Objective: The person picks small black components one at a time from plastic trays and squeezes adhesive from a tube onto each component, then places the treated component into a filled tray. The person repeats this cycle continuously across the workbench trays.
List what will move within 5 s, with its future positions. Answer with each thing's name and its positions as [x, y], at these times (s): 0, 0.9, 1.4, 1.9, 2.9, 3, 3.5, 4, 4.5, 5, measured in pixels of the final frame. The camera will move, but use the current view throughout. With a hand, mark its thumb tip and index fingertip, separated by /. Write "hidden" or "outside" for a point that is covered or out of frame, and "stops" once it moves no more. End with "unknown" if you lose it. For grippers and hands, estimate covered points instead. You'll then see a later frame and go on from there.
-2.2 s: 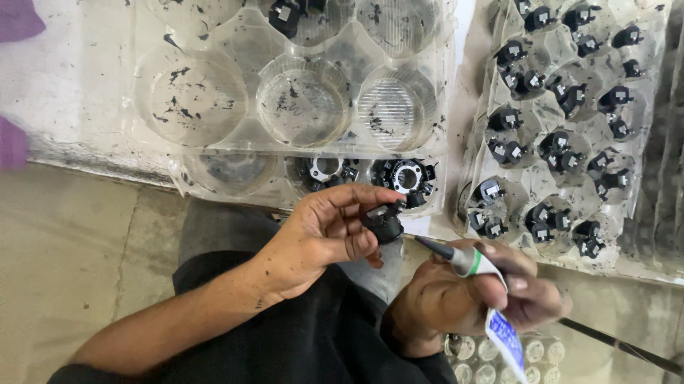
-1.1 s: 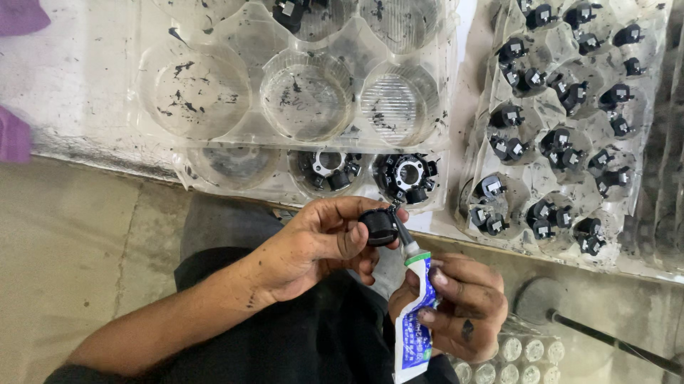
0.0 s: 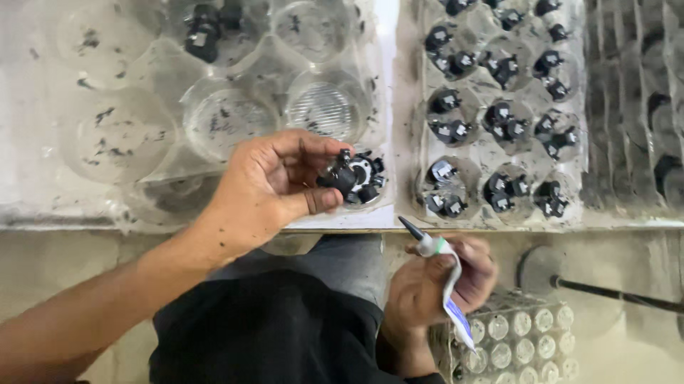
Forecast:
white and blue adhesive tube: [449, 279] [393, 226] [395, 228] [396, 231] [329, 342] [324, 351] [351, 301] [349, 279] [350, 276] [367, 279]
right hand: [445, 252]/[460, 249] [381, 213]/[395, 207] [368, 236]/[371, 233] [381, 213]/[395, 208] [303, 327]/[325, 329] [297, 343]/[319, 333] [368, 325]/[361, 285] [382, 273]/[374, 269] [364, 283]/[369, 273] [339, 276]/[352, 265]

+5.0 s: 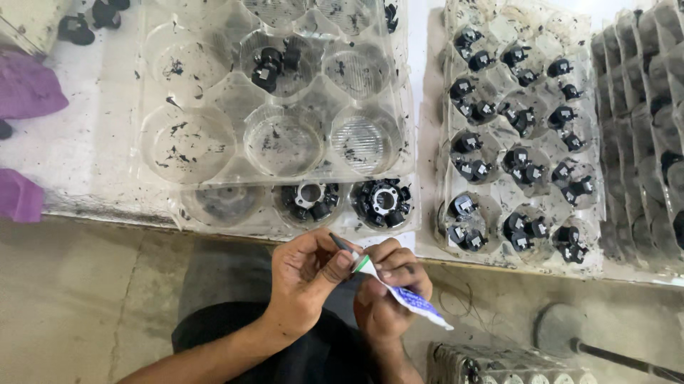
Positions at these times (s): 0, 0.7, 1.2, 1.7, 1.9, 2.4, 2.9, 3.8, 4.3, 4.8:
white and blue adhesive tube: [395, 290] [435, 257] [445, 261] [451, 267] [441, 279] [431, 307] [434, 307] [440, 319] [426, 311] [421, 294]
small black round component: [291, 55] [291, 55] [294, 49] [331, 134] [343, 199] [354, 246] [355, 248] [348, 225] [349, 224] [342, 221]
left hand: [346, 257]/[346, 259] [337, 143]/[334, 129] [306, 67]/[277, 53] [335, 146]/[323, 117] [335, 212]/[349, 167] [330, 243]/[363, 233] [337, 242]/[368, 239] [345, 244]/[356, 203] stops
right hand: [370, 284]/[382, 277] [414, 251]/[427, 242] [412, 240]/[441, 225] [417, 243]/[431, 218] [406, 250]/[417, 229] [380, 275]/[399, 259] [381, 277]/[398, 263] [402, 281]/[427, 296] [387, 276]/[420, 287] [375, 269]/[408, 253]

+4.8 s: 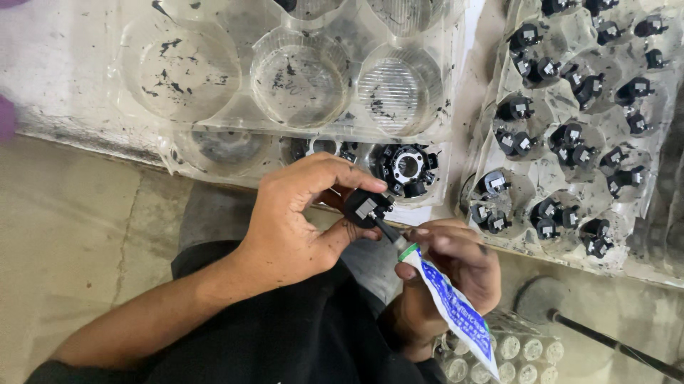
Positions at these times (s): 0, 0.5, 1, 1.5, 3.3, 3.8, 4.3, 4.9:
white and blue adhesive tube: [444, 299] [435, 315] [433, 318] [465, 307] [415, 233] [462, 287] [470, 314] [426, 295]
small black round component: [366, 207] [368, 215] [367, 212] [359, 180] hidden outside outside hidden
small black round component: [286, 3] [286, 3] [286, 3] [286, 3] [286, 3] [286, 3] [286, 3] outside
left hand: [367, 222]/[381, 185] [351, 225]/[379, 196] [357, 226]/[378, 195] [367, 208]/[370, 157] unknown
right hand: [394, 262]/[434, 246] [379, 265]/[411, 254] [381, 265]/[412, 258] [420, 280]/[433, 250] [392, 210]/[426, 212] [435, 247]/[459, 259] [459, 268]/[481, 304] [401, 243]/[423, 268]

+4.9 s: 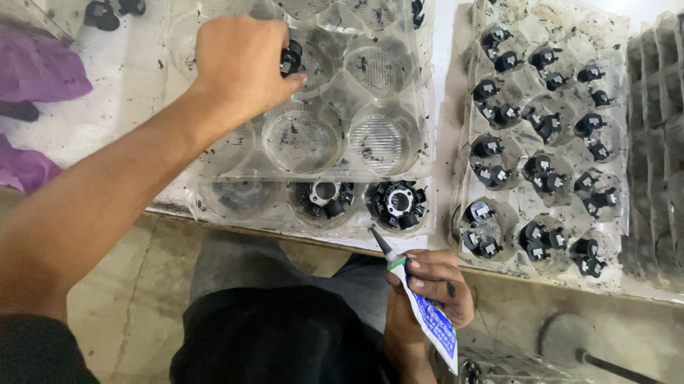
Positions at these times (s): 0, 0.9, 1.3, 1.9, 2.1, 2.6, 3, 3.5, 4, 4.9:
white and blue adhesive tube: [424, 309] [442, 296] [444, 307] [464, 315] [464, 317] [446, 326] [437, 325] [456, 321] [439, 282] [392, 264]
small black round component: [287, 64] [339, 200] [363, 217] [388, 243] [389, 249] [386, 256] [382, 253] [375, 247] [389, 203] [493, 48]
left hand: [298, 82]/[275, 54] [358, 221]/[347, 172] [365, 238]/[369, 195] [381, 252]/[395, 228] [380, 254]/[397, 234] [380, 258]/[402, 246] [377, 253]/[397, 244] [372, 250]/[383, 231] [395, 234]/[404, 187] [488, 67]/[510, 38]
right hand: [397, 265]/[419, 284] [417, 262]/[441, 276] [420, 277]/[446, 288] [434, 290]/[476, 297] [436, 271]/[478, 292] [417, 285]/[446, 304] [408, 299]/[437, 306] [433, 271]/[458, 303] [426, 237]/[441, 270] [378, 244]/[401, 257]

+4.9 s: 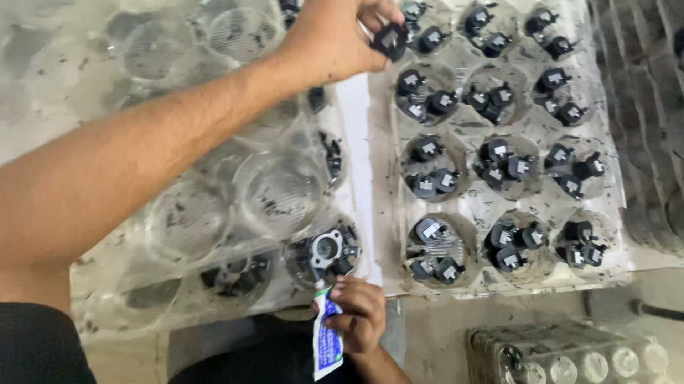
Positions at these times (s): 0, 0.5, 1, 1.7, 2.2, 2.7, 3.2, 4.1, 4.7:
white and blue adhesive tube: [326, 329] [310, 300] [321, 301] [355, 352] [336, 381] outside [366, 382] outside outside
small black round component: [390, 41] [406, 11] outside stops
small black round component: [155, 122] [155, 122] [155, 122] [155, 122] [160, 122] [189, 168] [248, 281] [314, 309] [318, 329]
right hand: [310, 305]/[333, 318] [327, 309]/[324, 302] [328, 312]/[338, 313] [342, 310]/[360, 331] [320, 331]/[343, 351] [325, 343]/[352, 359] [341, 336]/[370, 352] [370, 380]/outside outside

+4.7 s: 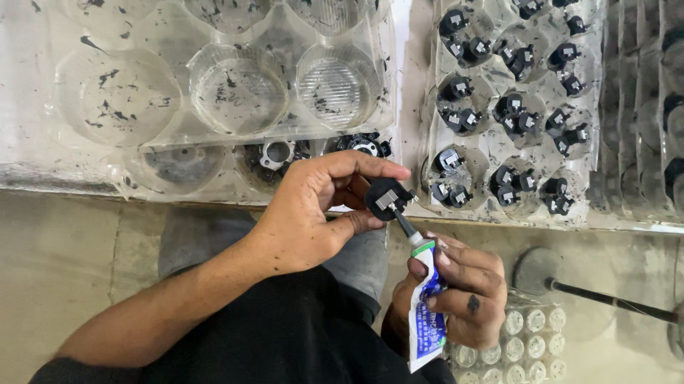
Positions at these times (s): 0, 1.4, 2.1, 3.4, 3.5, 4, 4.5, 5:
white and blue adhesive tube: [425, 301] [436, 297] [471, 275] [464, 312] [459, 311] [452, 312] [455, 321] [495, 349]
small black round component: [387, 198] [373, 193] [380, 201] [408, 234] [410, 236] [405, 233] [400, 231] [383, 218]
left hand: [375, 221]/[401, 178] [373, 219]/[388, 176] [376, 213]/[390, 185] [404, 233]/[427, 226] [405, 236]/[428, 228] [398, 230]/[423, 224] [388, 226]/[420, 225] [382, 242]/[398, 194]
right hand: [427, 241]/[441, 291] [426, 236]/[444, 274] [448, 234]/[466, 232] [459, 263]/[471, 304] [449, 262]/[462, 305] [445, 259]/[453, 304] [440, 267]/[458, 308] [491, 300]/[504, 337]

